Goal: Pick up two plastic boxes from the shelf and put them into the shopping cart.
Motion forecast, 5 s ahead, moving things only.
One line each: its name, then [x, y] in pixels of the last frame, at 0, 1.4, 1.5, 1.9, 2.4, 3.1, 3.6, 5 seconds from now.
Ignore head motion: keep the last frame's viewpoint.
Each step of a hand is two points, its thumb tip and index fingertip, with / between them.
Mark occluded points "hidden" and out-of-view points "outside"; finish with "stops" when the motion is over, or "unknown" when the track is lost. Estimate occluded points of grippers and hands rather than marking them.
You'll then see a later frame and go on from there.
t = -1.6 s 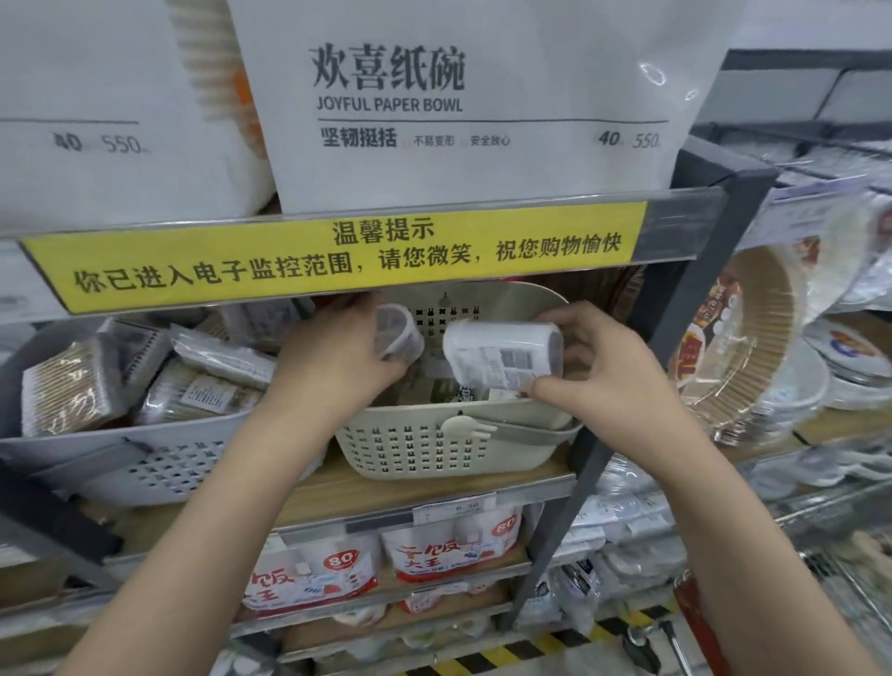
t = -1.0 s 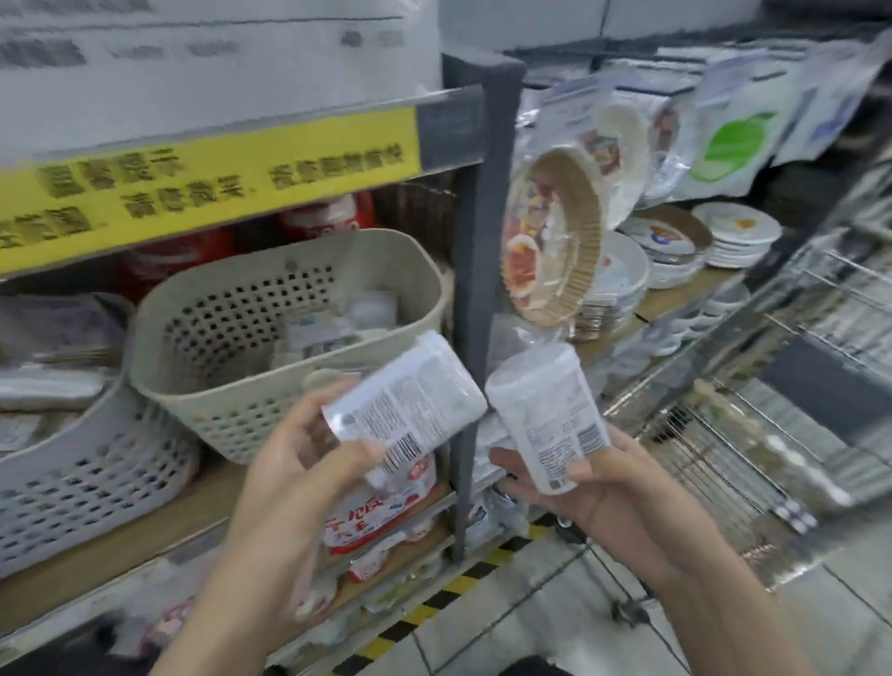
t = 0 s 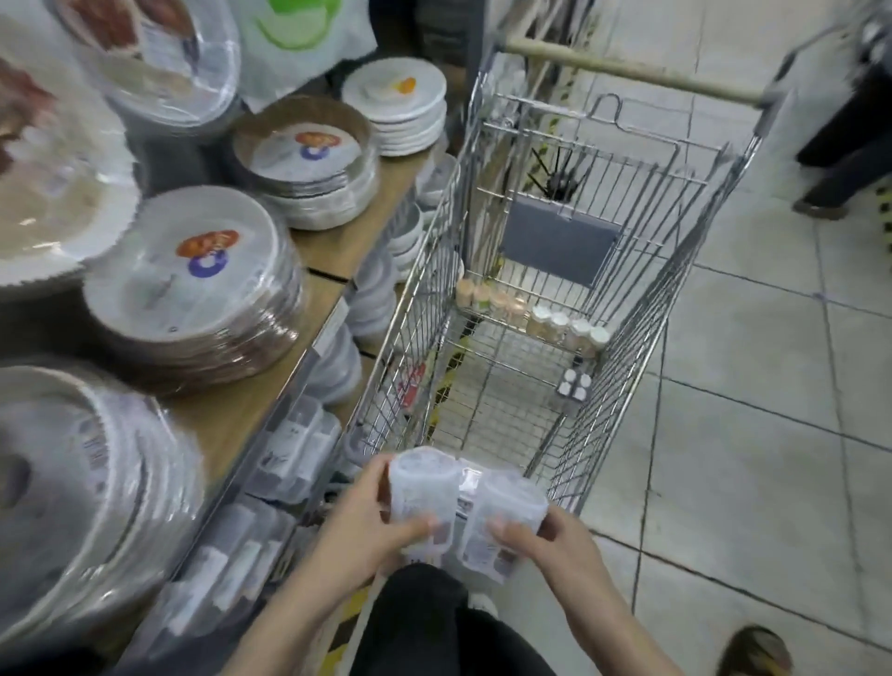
white translucent plastic tub: [424, 499] [408, 469] [409, 471] [409, 468] [406, 476] [400, 492] stops
white translucent plastic tub: [499, 524] [427, 472] [430, 472] stops
left hand: [443, 523]/[422, 453] [403, 467]/[415, 451] [402, 466]/[414, 452] [400, 452]/[412, 442] [416, 450]/[421, 443] outside/[292, 647] unknown
right hand: [490, 532]/[494, 493] [428, 477]/[436, 458] [431, 477]/[439, 456] [435, 470]/[445, 453] [475, 471]/[481, 458] [457, 641]/[440, 604] outside outside

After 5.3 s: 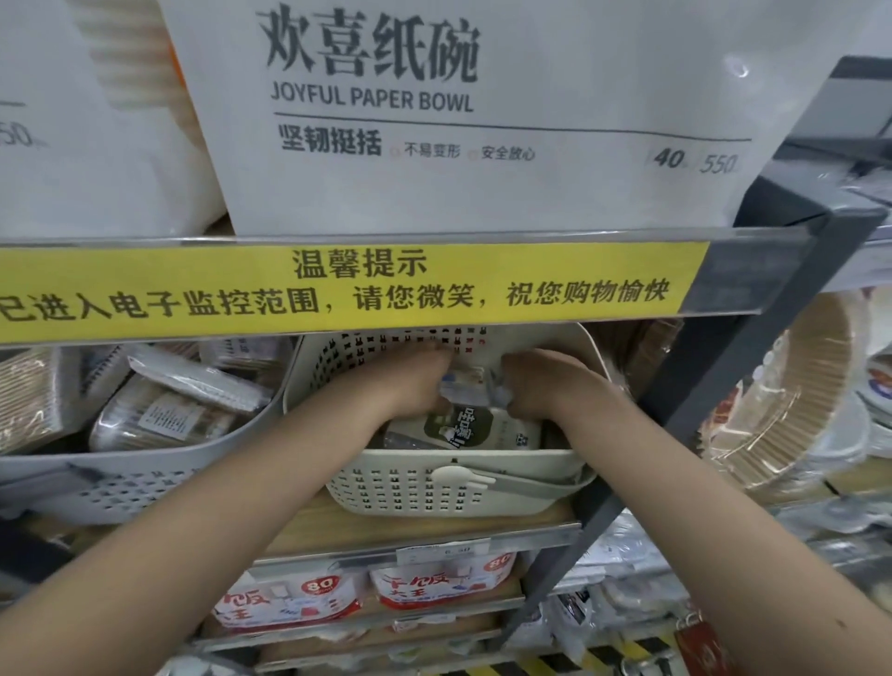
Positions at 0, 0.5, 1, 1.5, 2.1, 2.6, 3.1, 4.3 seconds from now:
flat plastic box with yellow and blue label: [470, 383] [464, 385] [444, 367] [338, 450] outside outside outside outside
flat plastic box with yellow and blue label: [500, 390] [498, 390] [509, 372] [501, 449] outside outside outside outside
left hand: [450, 402]/[459, 363] [450, 406]/[447, 376] [439, 403]/[421, 351] [374, 519]/[352, 422] outside/[663, 669] outside outside outside
right hand: [510, 396]/[509, 386] [506, 386]/[513, 380] [536, 370]/[505, 345] [503, 529]/[530, 467] outside outside outside outside

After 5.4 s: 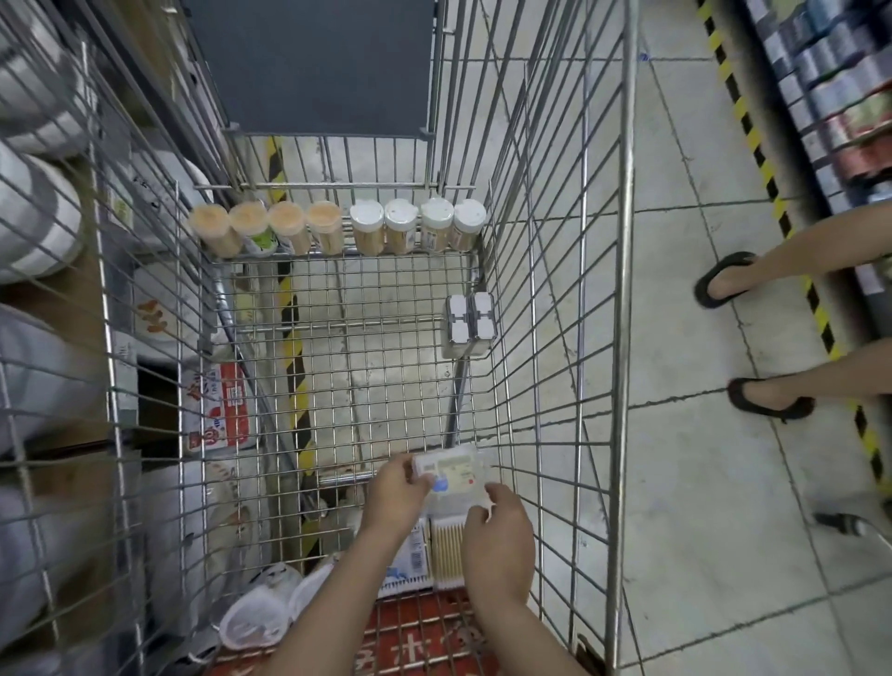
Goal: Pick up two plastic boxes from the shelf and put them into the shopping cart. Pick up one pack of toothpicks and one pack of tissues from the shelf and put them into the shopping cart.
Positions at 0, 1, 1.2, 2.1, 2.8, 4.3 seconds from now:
flat plastic box with yellow and blue label: [450, 477] [470, 485] stops
left hand: [429, 471]/[426, 464] [345, 601]/[343, 561] outside unknown
right hand: [485, 505]/[487, 477] [476, 622]/[460, 565] outside unknown

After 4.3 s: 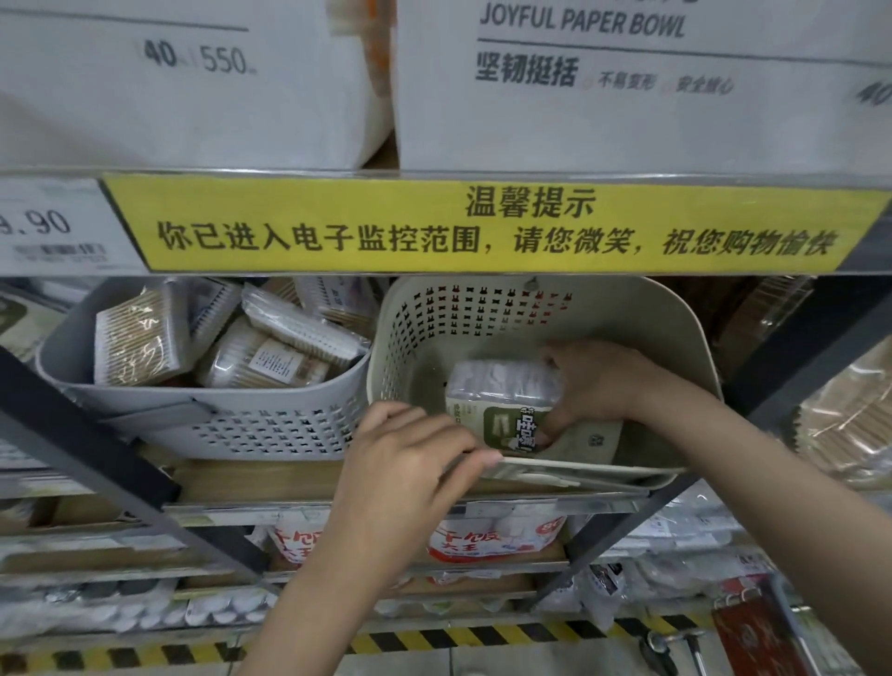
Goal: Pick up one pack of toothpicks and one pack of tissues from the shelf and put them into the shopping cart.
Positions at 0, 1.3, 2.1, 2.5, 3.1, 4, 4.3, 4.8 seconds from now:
clear bag of wooden swabs: [304, 326] [317, 333] [628, 586] outside outside outside [878, 595] outside
pale green and white tissue pack: [523, 408] [596, 367] outside outside outside outside [849, 635] [847, 621]
left hand: [501, 444]/[480, 458] [280, 324]/[297, 302] [593, 571]/[557, 431] outside outside outside [865, 588]/[877, 571] outside
right hand: [530, 441]/[543, 374] [609, 408]/[657, 323] unknown

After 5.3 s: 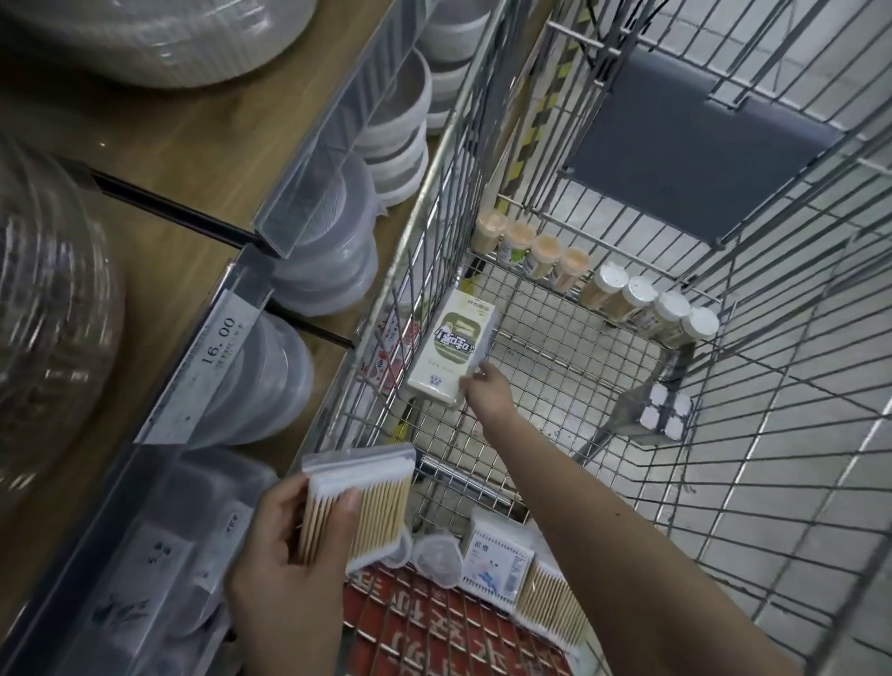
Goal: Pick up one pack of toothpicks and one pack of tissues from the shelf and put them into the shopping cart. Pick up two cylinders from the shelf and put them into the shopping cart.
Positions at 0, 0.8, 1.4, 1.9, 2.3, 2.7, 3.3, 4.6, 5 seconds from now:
clear bag of wooden swabs: [357, 507] [559, 601] [569, 604] [564, 617] stops
left hand: [358, 503]/[328, 474] [549, 569]/[549, 547] [533, 588]/[536, 574] [520, 619]/[517, 597] outside unknown
right hand: [464, 387]/[467, 370] [588, 581]/[587, 574] [584, 620]/[570, 587] outside/[608, 671] outside outside unknown

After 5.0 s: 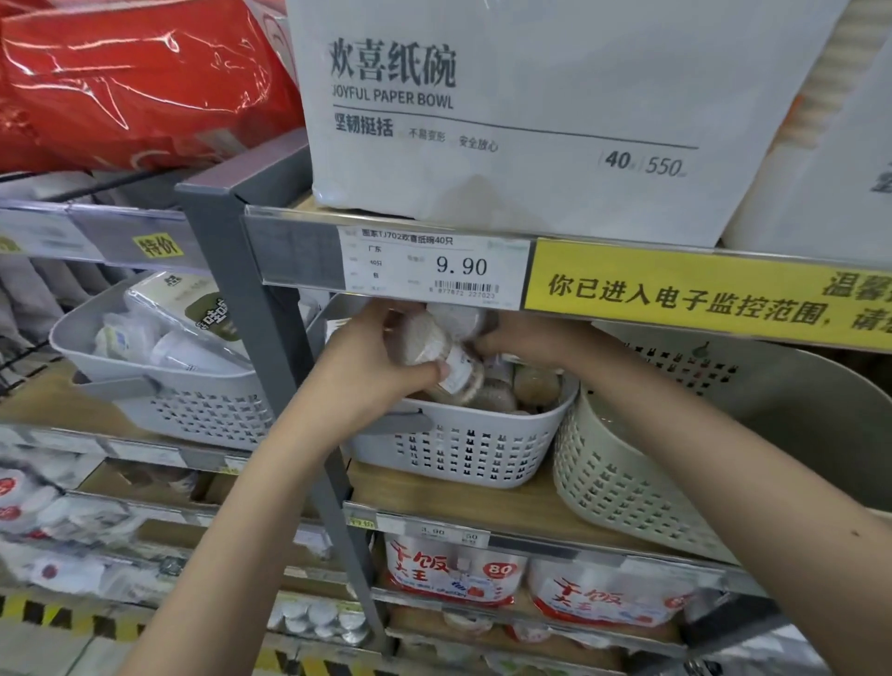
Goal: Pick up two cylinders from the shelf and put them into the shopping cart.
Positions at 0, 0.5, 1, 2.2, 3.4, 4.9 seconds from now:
clear cylinder of cotton swabs: [435, 355] [377, 374] [583, 522] outside outside outside
clear cylinder of cotton swabs: [461, 321] [480, 344] [812, 621] outside outside outside
left hand: [446, 363]/[422, 304] [427, 412]/[364, 309] [642, 628]/[603, 448] outside outside outside
right hand: [462, 354]/[454, 332] [453, 393]/[464, 316] [727, 655]/[810, 515] outside outside outside

